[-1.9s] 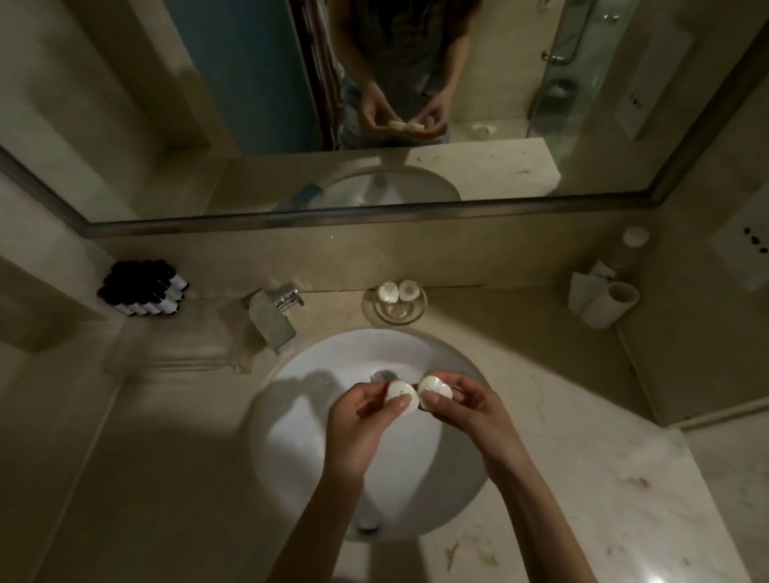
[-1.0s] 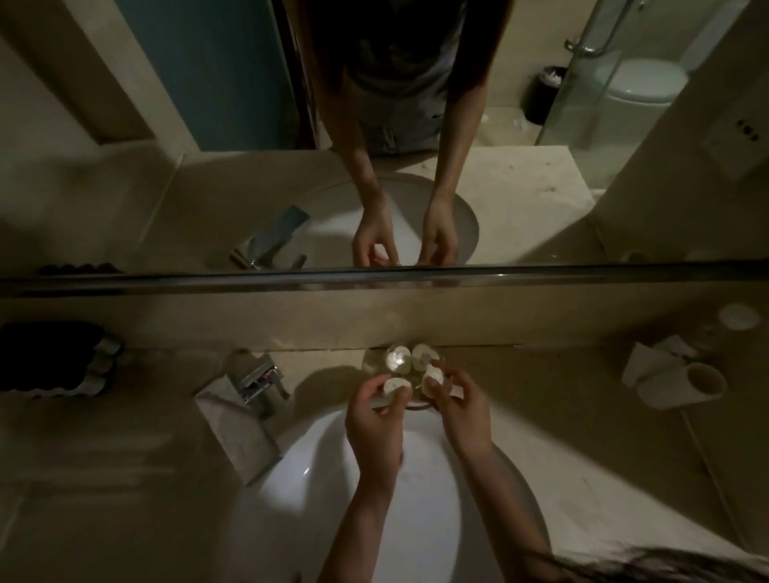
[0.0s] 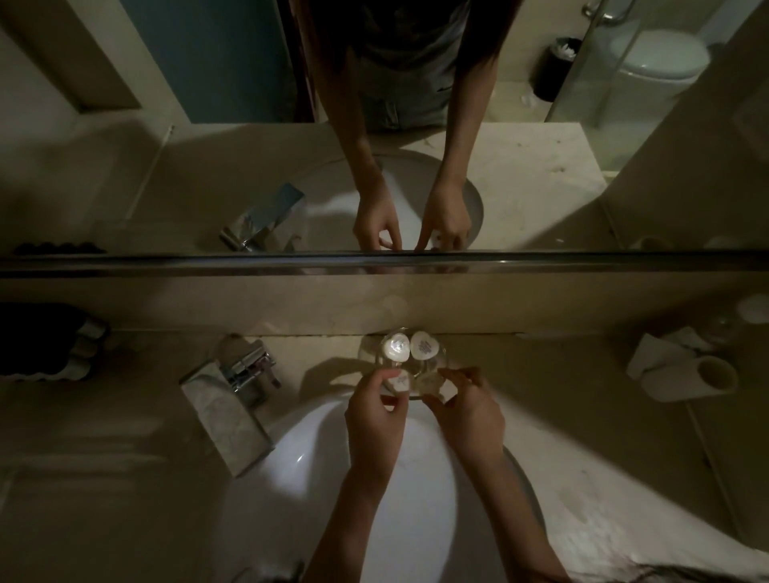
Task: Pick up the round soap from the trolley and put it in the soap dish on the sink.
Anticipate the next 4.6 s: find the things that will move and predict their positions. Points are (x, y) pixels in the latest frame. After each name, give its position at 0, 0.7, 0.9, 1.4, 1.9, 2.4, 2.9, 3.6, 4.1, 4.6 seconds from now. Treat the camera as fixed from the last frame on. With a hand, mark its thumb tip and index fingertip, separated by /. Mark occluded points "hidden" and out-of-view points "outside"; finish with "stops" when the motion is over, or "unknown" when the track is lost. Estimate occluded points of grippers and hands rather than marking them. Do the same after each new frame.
left hand: (406, 395)/(401, 374) (410, 390)/(395, 363) (410, 391)/(395, 364) (411, 390)/(395, 363) (411, 390)/(393, 362) (404, 426)/(394, 397) outside/(398, 563) outside outside outside
right hand: (423, 393)/(436, 370) (420, 383)/(439, 361) (418, 383)/(439, 363) (419, 383)/(437, 363) (417, 389)/(434, 362) (438, 419)/(451, 393) (479, 547)/(483, 516) outside outside outside

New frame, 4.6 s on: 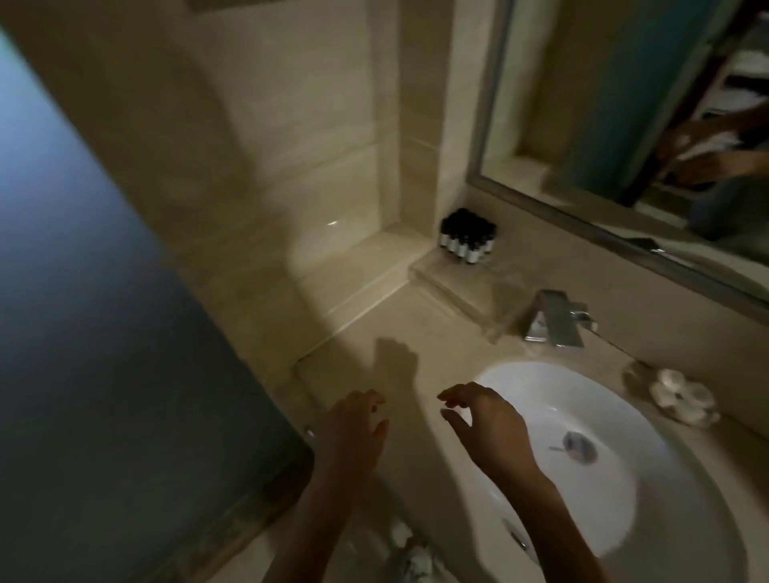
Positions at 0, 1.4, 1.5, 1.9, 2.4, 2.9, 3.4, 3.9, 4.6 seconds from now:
left hand: (388, 406)/(387, 382) outside outside unknown
right hand: (442, 406)/(436, 395) outside outside unknown

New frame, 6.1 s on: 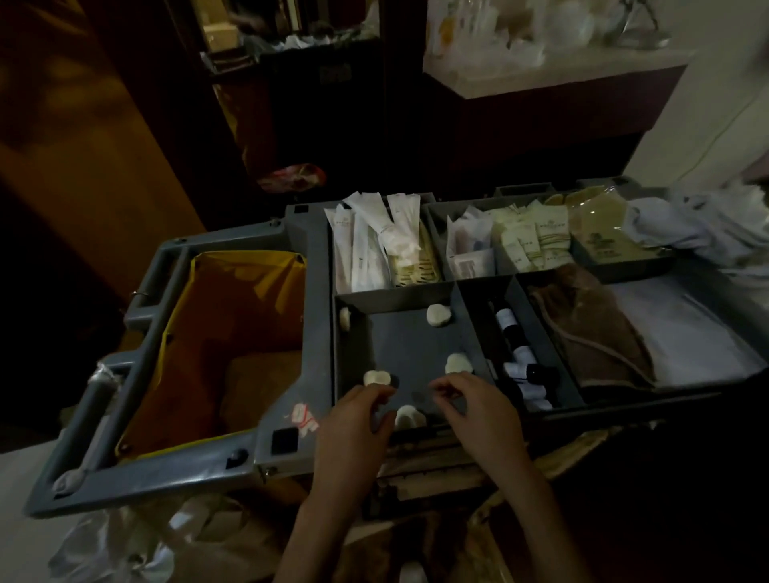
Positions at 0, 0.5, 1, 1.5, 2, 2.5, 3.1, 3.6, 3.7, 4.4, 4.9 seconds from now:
small white heart-shaped soap: (410, 418) (410, 418) (410, 418) (407, 417) (408, 410) (409, 380) (409, 376) (411, 376) (411, 375) (414, 380) (450, 377)
left hand: (394, 411)/(395, 383) (398, 404)/(394, 387) (411, 413)/(407, 412) (414, 415)/(402, 405) (416, 406)/(398, 399) (407, 390)/(397, 376) (408, 386)/(405, 366) (408, 396)/(406, 362) (409, 396)/(406, 362) (410, 400)/(408, 366) (442, 397)/(450, 361)
right hand: (433, 394)/(428, 386) (423, 406)/(422, 390) (421, 418)/(419, 408) (414, 420)/(419, 413) (414, 422)/(414, 400) (416, 397)/(416, 378) (410, 396)/(415, 363) (414, 393)/(418, 363) (417, 391)/(417, 363) (422, 378)/(419, 367) (458, 377)/(458, 362)

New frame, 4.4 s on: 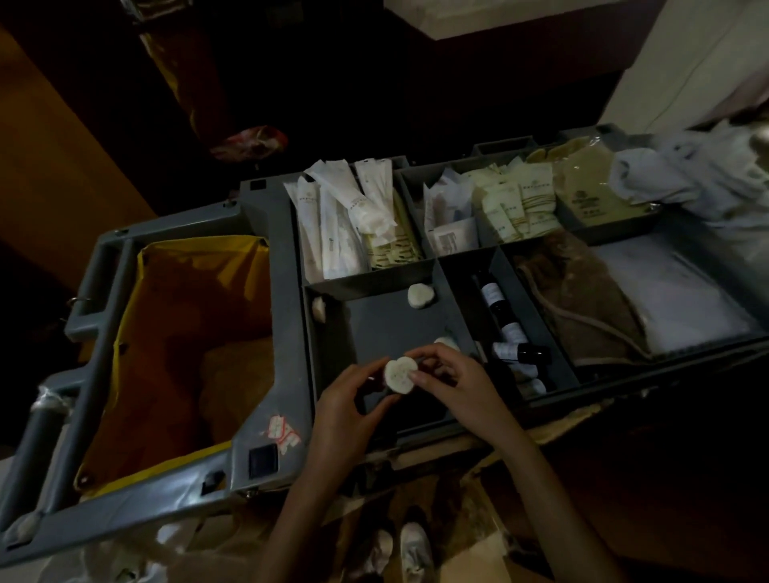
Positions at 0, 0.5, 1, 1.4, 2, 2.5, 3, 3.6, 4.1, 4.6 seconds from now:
small white heart-shaped soap: (400, 375) (439, 371) (581, 494) outside hidden hidden hidden hidden hidden hidden
left hand: (398, 396)/(392, 360) (432, 394)/(438, 355) (574, 512)/(588, 483) outside unknown
right hand: (409, 372)/(405, 360) (448, 370)/(447, 353) (595, 505)/(603, 487) outside unknown

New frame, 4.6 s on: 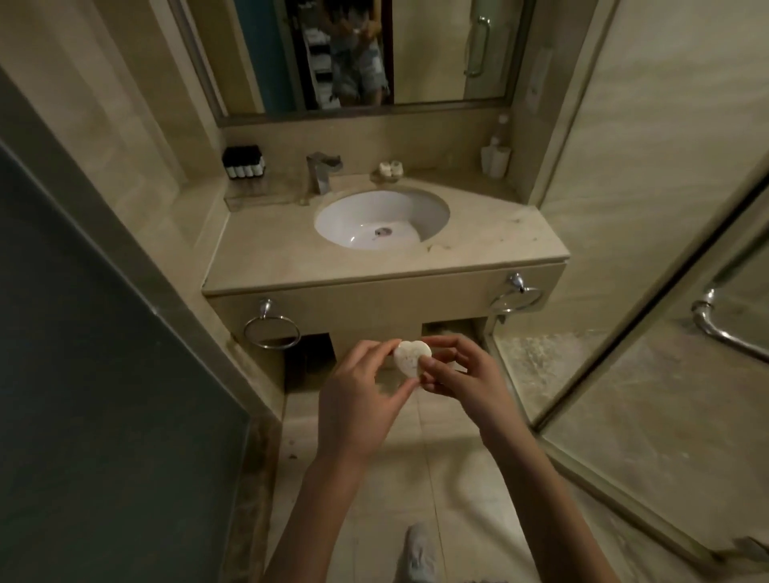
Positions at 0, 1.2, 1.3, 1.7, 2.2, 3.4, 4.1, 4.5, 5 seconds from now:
small white heart-shaped soap: (412, 358) (380, 165) (380, 165) (386, 152) (390, 151) (391, 165) stops
left hand: (419, 379)/(399, 339) (382, 173)/(373, 159) (382, 174)/(374, 159) (388, 161)/(381, 148) (392, 152)/(387, 146) (393, 167)/(387, 161) (383, 152)/(380, 148) (380, 170)/(379, 166) (380, 188)/(380, 182)
right hand: (421, 360)/(420, 345) (385, 162)/(384, 159) (385, 161)/(384, 159) (391, 149)/(390, 145) (394, 151)/(393, 149) (395, 163)/(395, 160) (401, 149)/(399, 144) (401, 165)/(398, 154) (397, 182)/(396, 176)

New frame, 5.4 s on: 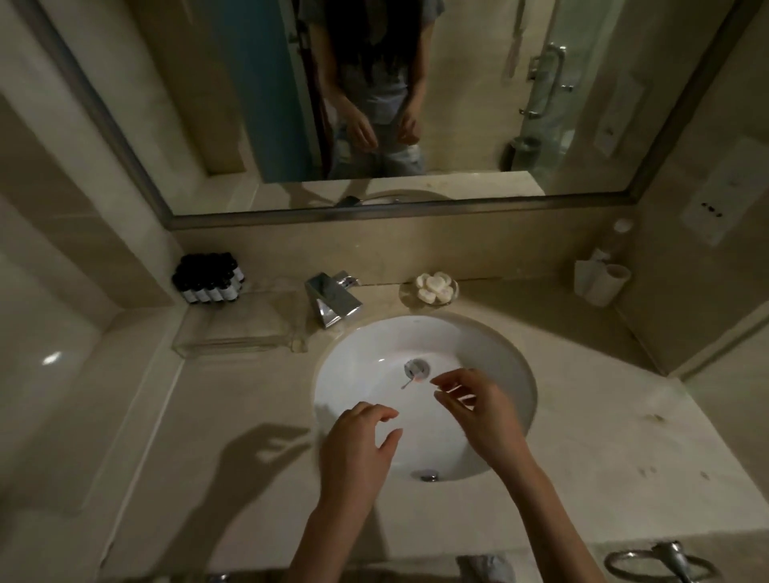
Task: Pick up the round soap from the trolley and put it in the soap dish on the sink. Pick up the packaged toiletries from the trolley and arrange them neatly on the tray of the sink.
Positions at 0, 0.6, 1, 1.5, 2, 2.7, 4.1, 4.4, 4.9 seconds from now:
left hand: (402, 422)/(399, 405) (229, 582)/(213, 565) outside unknown
right hand: (436, 394)/(433, 386) (248, 470)/(243, 471) outside unknown

